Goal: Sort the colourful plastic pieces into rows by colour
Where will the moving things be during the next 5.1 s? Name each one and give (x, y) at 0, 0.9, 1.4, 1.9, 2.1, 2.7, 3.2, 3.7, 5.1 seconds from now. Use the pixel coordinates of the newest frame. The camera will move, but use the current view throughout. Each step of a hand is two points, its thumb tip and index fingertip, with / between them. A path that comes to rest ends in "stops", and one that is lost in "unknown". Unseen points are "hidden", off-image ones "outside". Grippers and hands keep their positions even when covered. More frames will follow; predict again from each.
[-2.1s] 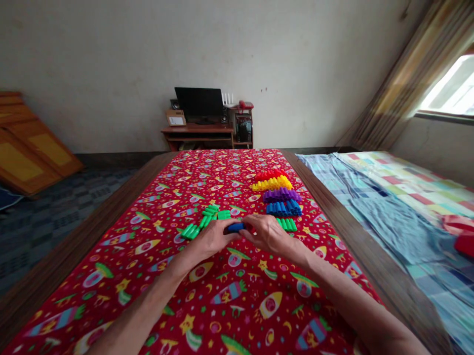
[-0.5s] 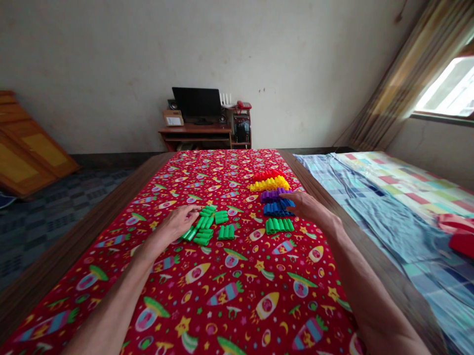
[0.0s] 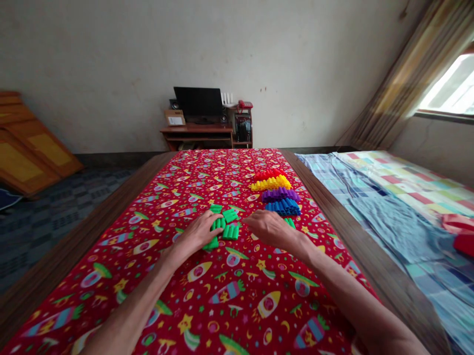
green plastic piece: (231, 233) (225, 230) (231, 234) (255, 241) (261, 248) (273, 245) (261, 249) (307, 220) (299, 227)
green plastic piece: (230, 215) (229, 216) (229, 216) (229, 216) (229, 216) (229, 216) (229, 216) (231, 216) (249, 222)
green plastic piece: (211, 243) (208, 258) stops
left hand: (219, 228)/(220, 217) (226, 237)/(231, 225) (226, 242)/(236, 227) (257, 247)/(254, 237) (264, 257)/(260, 243) (261, 250)/(264, 236) (259, 241)/(260, 244) (233, 223)/(238, 214) (248, 224)/(246, 215)
right hand: (256, 222)/(254, 226) (284, 224)/(274, 215) (290, 229)/(283, 228) (272, 250)/(263, 238) (262, 264)/(253, 247) (277, 235)/(276, 243) (263, 260)/(254, 239) (308, 226)/(303, 217) (247, 234)/(245, 220)

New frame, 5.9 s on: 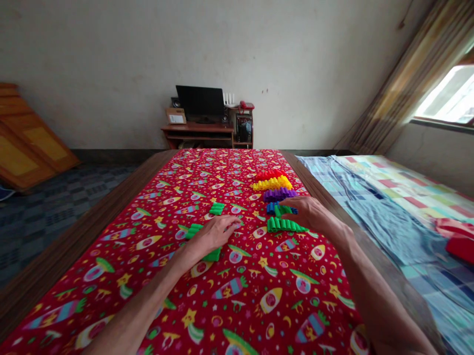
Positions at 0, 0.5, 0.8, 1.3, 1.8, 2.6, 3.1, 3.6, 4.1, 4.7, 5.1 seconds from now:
green plastic piece: (284, 210) (283, 220) (283, 220) (284, 222) (284, 222) (284, 222) (284, 222) (284, 222) hidden hidden hidden
green plastic piece: (213, 254) (218, 247) (216, 254) (246, 225) (249, 221) (258, 214) (295, 220) (294, 223) hidden hidden hidden
green plastic piece: (217, 208) (217, 208) (217, 208) (217, 208) (217, 208) (217, 208) (218, 212) (236, 217) (250, 226) (270, 220) (277, 222)
left hand: (237, 224)/(242, 224) (219, 255)/(233, 231) (210, 262)/(226, 241) (246, 225)/(245, 213) (247, 226)/(244, 216) (247, 222)/(248, 221) (218, 218)/(223, 210) (236, 224)/(234, 210) (250, 223)/(251, 227) (246, 226)/(248, 225) (208, 227)/(214, 215)
right hand: (281, 217)/(278, 211) (281, 225)/(280, 219) (265, 228)/(271, 234) (247, 235)/(238, 224) (254, 223)/(247, 215) (259, 221)/(251, 213) (305, 222)/(292, 218) (283, 215)/(274, 208) (255, 228)/(255, 229) (275, 215)/(272, 215) (295, 211)/(293, 211)

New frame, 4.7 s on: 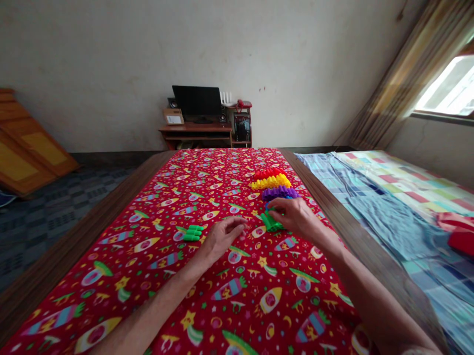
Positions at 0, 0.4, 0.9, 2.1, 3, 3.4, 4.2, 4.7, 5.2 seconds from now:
green plastic piece: (193, 233) (198, 230) (216, 225) (275, 213) (279, 217) (278, 218) (279, 218) (279, 219) (275, 220)
left hand: (245, 225)/(246, 225) (207, 228)/(212, 216) (219, 232)/(223, 218) (274, 213)/(273, 208) (283, 212)/(279, 208) (280, 232)/(280, 209) (280, 227)/(281, 212) (281, 226)/(282, 211) (229, 218)/(226, 227)
right hand: (273, 214)/(270, 214) (294, 209)/(292, 210) (288, 202)/(288, 209) (291, 192)/(286, 193) (296, 210)/(299, 217) (297, 212)/(301, 215) (295, 212)/(297, 216) (294, 213)/(292, 217) (227, 303)/(240, 302)

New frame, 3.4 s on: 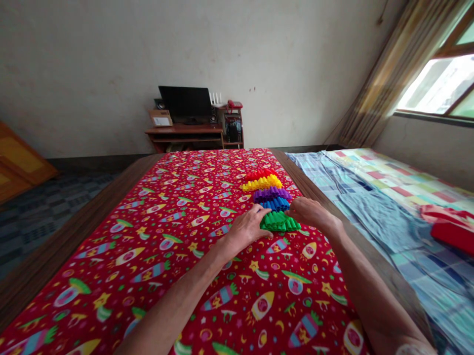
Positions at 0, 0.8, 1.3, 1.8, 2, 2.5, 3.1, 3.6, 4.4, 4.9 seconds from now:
left hand: (272, 234)/(271, 211) (272, 229)/(272, 213) (273, 227)/(273, 212) (218, 223)/(216, 233) (204, 240)/(207, 243) (202, 242)/(208, 243) stops
right hand: (288, 213)/(293, 216) (286, 213)/(288, 216) (285, 214)/(284, 218) (216, 315)/(230, 311) outside/(211, 348) outside (209, 354)/(213, 349) (208, 354)/(214, 343) (306, 161)/(292, 158) (282, 161)/(270, 165)

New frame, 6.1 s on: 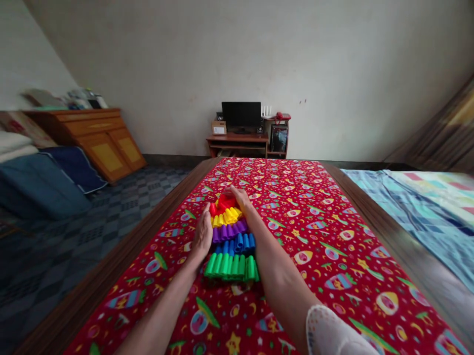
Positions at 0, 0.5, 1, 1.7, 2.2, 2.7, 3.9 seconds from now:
pile of colourful plastic pieces: (230, 235) (224, 245) (216, 232) (215, 227) (216, 232) (215, 234) (219, 228)
left hand: (205, 212)/(211, 204) (209, 234)/(212, 217) (221, 263)/(228, 237) (206, 191)/(209, 195) (211, 188)/(216, 195) (204, 195)/(207, 187) (201, 205)/(201, 196)
right hand: (230, 182)/(224, 190) (216, 202)/(213, 203) (232, 264)/(220, 230) (217, 189)/(217, 193) (220, 214)/(220, 212) (203, 214)/(211, 209) (228, 187)/(228, 186)

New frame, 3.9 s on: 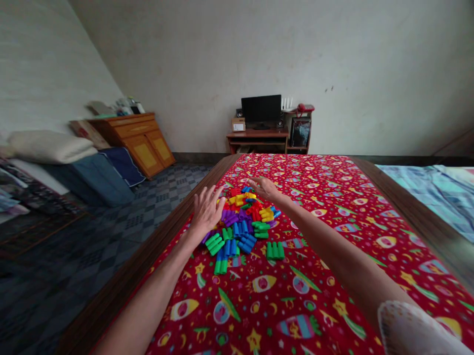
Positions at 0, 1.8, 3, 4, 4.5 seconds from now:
pile of colourful plastic pieces: (239, 223) (235, 225) (240, 231) (250, 228) (259, 244)
left hand: (223, 200)/(223, 191) (241, 188)/(243, 190) (236, 207)/(237, 193) (245, 181)/(250, 182) (280, 218)/(288, 216)
right hand: (249, 183)/(248, 181) (252, 203)/(249, 197) (258, 214)/(251, 208) (322, 208)/(314, 207) (323, 208)/(314, 206)

